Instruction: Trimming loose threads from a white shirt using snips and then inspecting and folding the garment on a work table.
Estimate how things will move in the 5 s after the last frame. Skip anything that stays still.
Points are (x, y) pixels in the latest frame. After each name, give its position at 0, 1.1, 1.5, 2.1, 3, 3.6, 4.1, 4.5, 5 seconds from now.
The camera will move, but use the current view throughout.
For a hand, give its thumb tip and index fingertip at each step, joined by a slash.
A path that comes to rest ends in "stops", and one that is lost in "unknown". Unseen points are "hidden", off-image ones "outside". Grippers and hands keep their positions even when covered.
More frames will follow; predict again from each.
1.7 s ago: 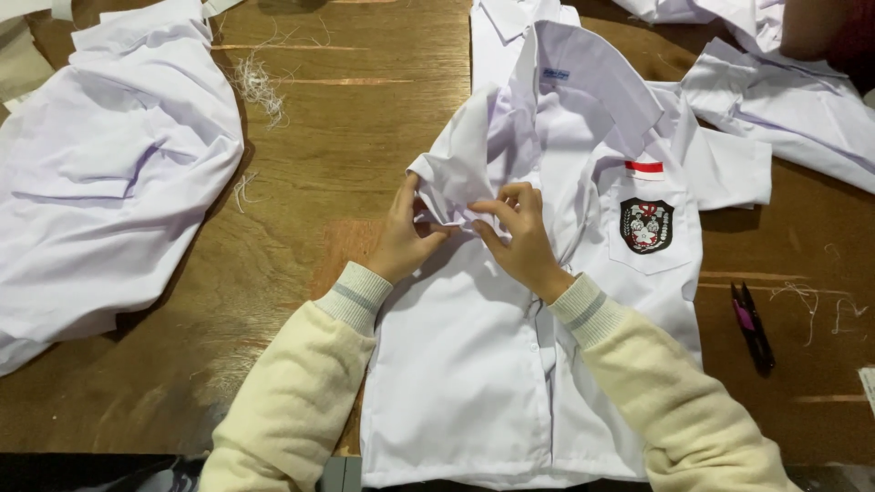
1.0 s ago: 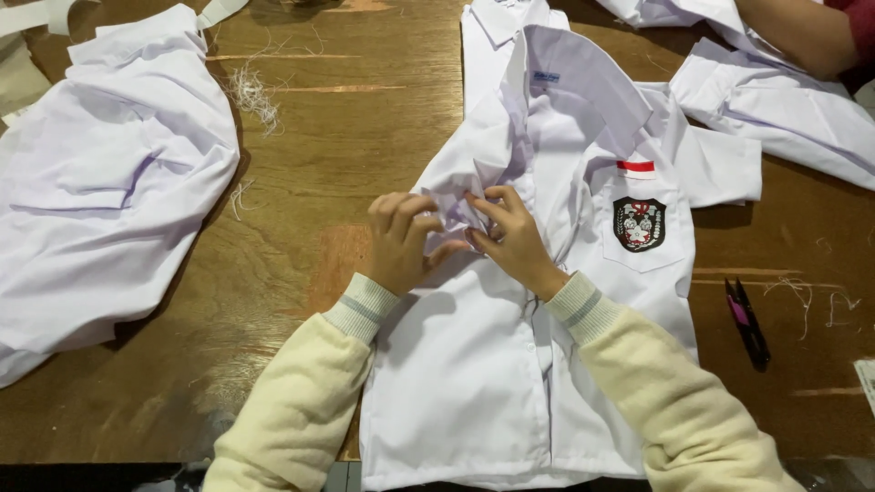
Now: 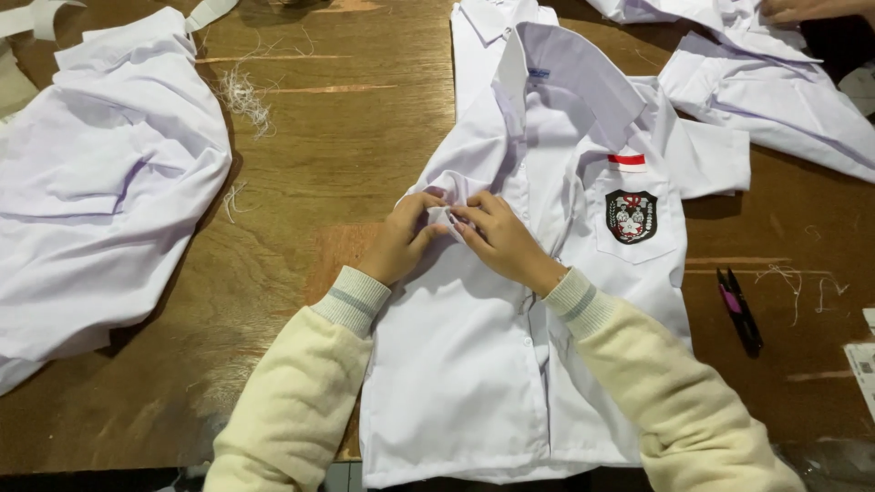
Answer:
black and purple thread snips: (738, 309) (733, 300) (651, 242) (476, 216) (473, 230) (496, 215) (496, 219) (500, 216) (504, 213)
left hand: (448, 226)/(438, 210) (438, 218)/(437, 208) (441, 219)/(439, 206) (448, 221)/(442, 209) (449, 223)/(443, 219) (458, 232)/(449, 226) stops
right hand: (456, 225)/(453, 213) (728, 309)/(748, 309) (647, 262)/(651, 223) (471, 218)/(465, 210) (464, 227)/(459, 222) (470, 225)/(481, 208) (466, 228)/(481, 220) (472, 223)/(485, 217) (476, 214)/(489, 211)

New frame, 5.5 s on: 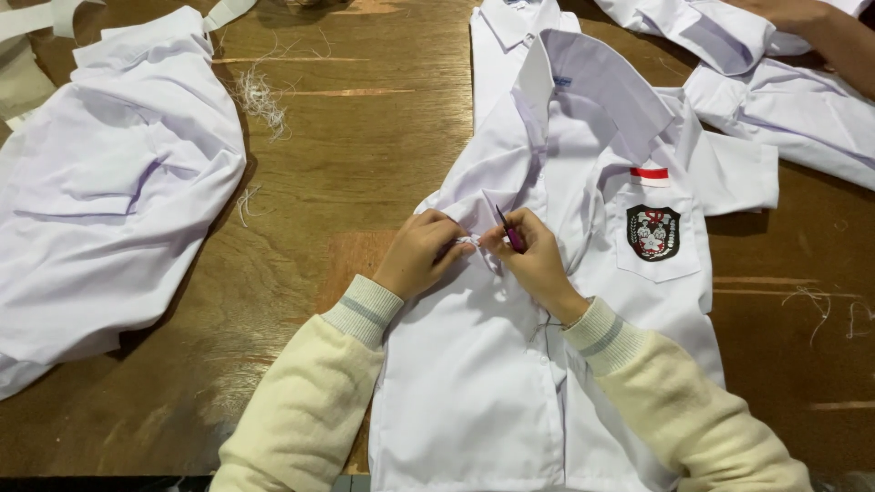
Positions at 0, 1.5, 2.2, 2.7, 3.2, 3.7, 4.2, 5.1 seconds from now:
black and purple thread snips: (511, 232) (499, 230) (502, 226) (506, 235) (499, 237) (496, 237) (496, 238) (547, 205)
left hand: (472, 246)/(463, 240) (460, 233)/(455, 225) (465, 229)/(473, 221) (465, 236)/(473, 211) (469, 243)/(476, 215) (471, 245)/(478, 216) (472, 245)/(479, 217) (481, 255)/(488, 215)
right hand: (480, 234)/(494, 230) (500, 229)/(486, 227) (510, 223)/(488, 227) (493, 233)/(489, 222) (488, 233)/(483, 226) (480, 231)/(479, 228) (481, 233)/(480, 231) (506, 216)/(510, 206)

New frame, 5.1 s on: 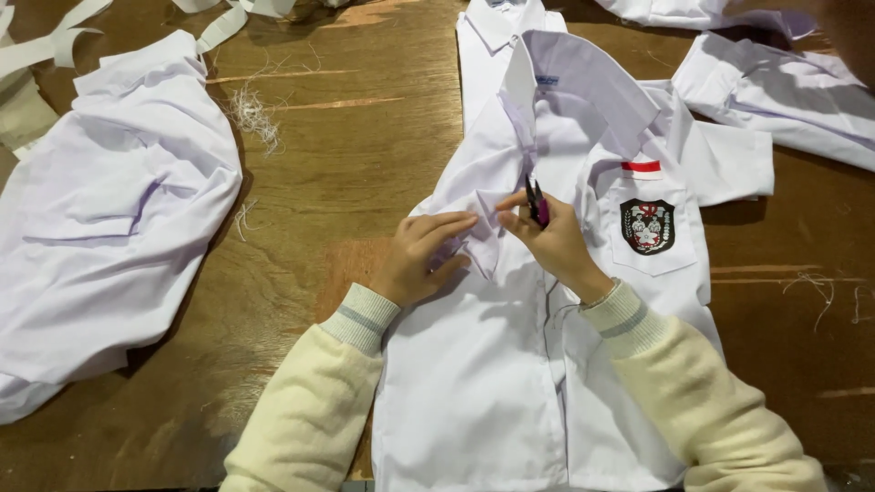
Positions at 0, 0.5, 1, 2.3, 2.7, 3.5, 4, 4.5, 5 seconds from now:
white short-sleeved shirt with pocket badge: (547, 280) (547, 280) (545, 279) (548, 285) (544, 288) (540, 283) (545, 313) (546, 289) (556, 292)
black and purple thread snips: (537, 205) (518, 229) (514, 224) outside (803, 302) (758, 308) (765, 317) stops
left hand: (473, 258)/(477, 218) (473, 264)/(484, 242) (473, 261)/(483, 244) (454, 253)/(430, 233) (433, 244)/(408, 225) (313, 196)/(299, 186) (231, 233)/(226, 221) (399, 366)/(370, 385) (375, 365)/(357, 351)
right hand: (497, 218)/(501, 207) (481, 240)/(482, 229) (491, 227)/(492, 227) (869, 276)/outside (790, 307)/(808, 286) (741, 316)/(772, 292) (808, 311)/(796, 322) (690, 397)/(718, 373) (742, 408)/(759, 387)

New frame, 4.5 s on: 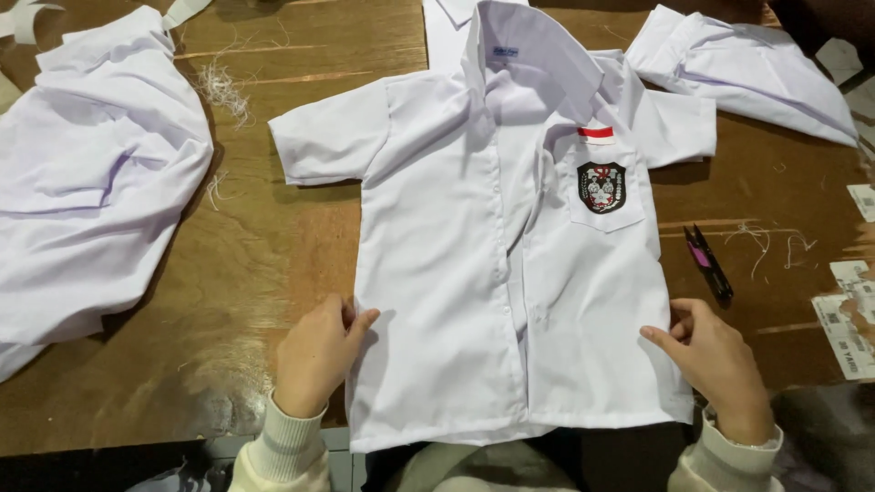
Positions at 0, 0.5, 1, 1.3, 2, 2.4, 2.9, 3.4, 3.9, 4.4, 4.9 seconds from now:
white short-sleeved shirt with pocket badge: (509, 235) (517, 236) (517, 236) (516, 235) (496, 234) (496, 224) (491, 224) (491, 225) (491, 227) (498, 214) (512, 222)
left hand: (373, 312)/(346, 332) (350, 311)/(333, 300) (380, 305)/(363, 288) (408, 291)/(402, 263) (501, 197)/(493, 172) (474, 180)/(486, 167) (493, 196)/(459, 148) (494, 194)/(461, 143) (502, 204)/(473, 160) (512, 210)/(524, 168) (412, 152)/(405, 115)
right hand: (643, 332)/(669, 312) (685, 335)/(702, 318) (726, 165)/(755, 152) (698, 121)/(711, 103) (526, 205)/(523, 197) (546, 191)/(549, 197) (530, 203)/(536, 168) (529, 204)/(545, 159) (534, 200)/(548, 158) (638, 170)/(656, 115) (695, 133)/(688, 141)

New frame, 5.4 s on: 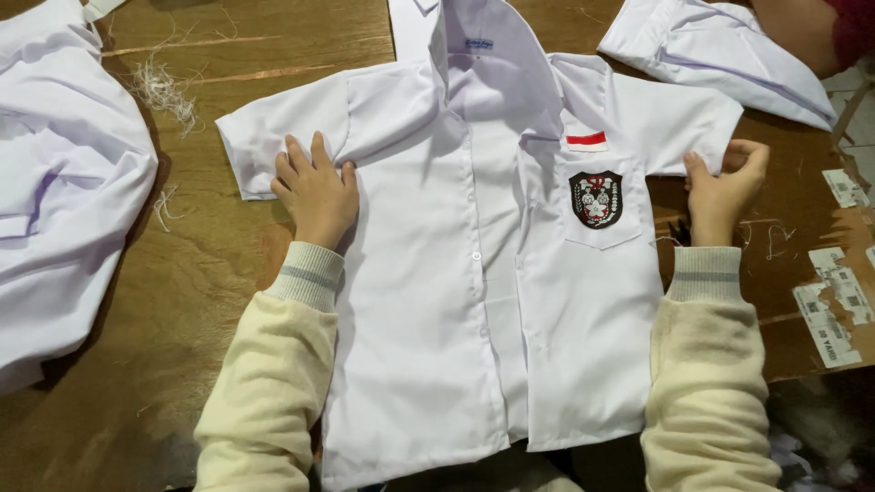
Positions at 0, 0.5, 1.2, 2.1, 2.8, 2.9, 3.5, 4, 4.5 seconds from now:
white short-sleeved shirt with pocket badge: (495, 239) (492, 233) (491, 232) (477, 241) (483, 244) (483, 245) (482, 243) (492, 243) (484, 239)
left hand: (346, 164)/(317, 136) (473, 199)/(453, 197) (434, 182)/(438, 149) (424, 180)/(433, 155) stops
right hand: (688, 156)/(729, 147) (640, 147)/(653, 145) (668, 238)/(692, 231) (459, 165)/(463, 163) (458, 180)/(462, 169) (458, 177)/(463, 170) (472, 155)/(475, 156) (659, 155)/(658, 156) (833, 253)/(818, 269)

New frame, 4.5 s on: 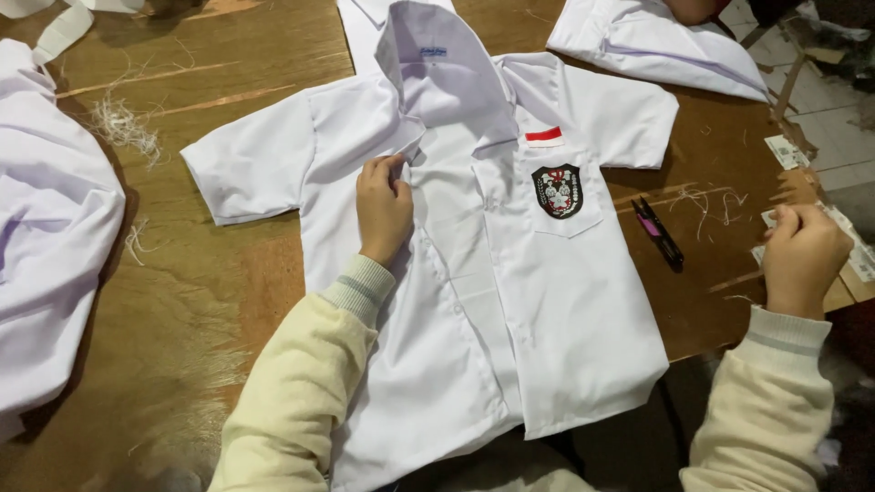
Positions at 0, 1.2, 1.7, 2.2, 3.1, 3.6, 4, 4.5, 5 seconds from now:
left hand: (395, 183)/(403, 158) (490, 265)/(504, 228) (488, 263)/(502, 226) (489, 264)/(504, 228) (491, 266)/(505, 229) (491, 263)/(506, 228) (494, 279)/(499, 258) (450, 458)/(456, 430) (464, 449)/(478, 428)
right hand: (787, 210)/(776, 227) (515, 272)/(521, 269) (635, 225)/(636, 223) (751, 203)/(754, 218) (751, 185)/(749, 208) (739, 197)/(758, 193) (709, 220)/(717, 211) (763, 211)/(755, 230) (650, 297)/(683, 239)

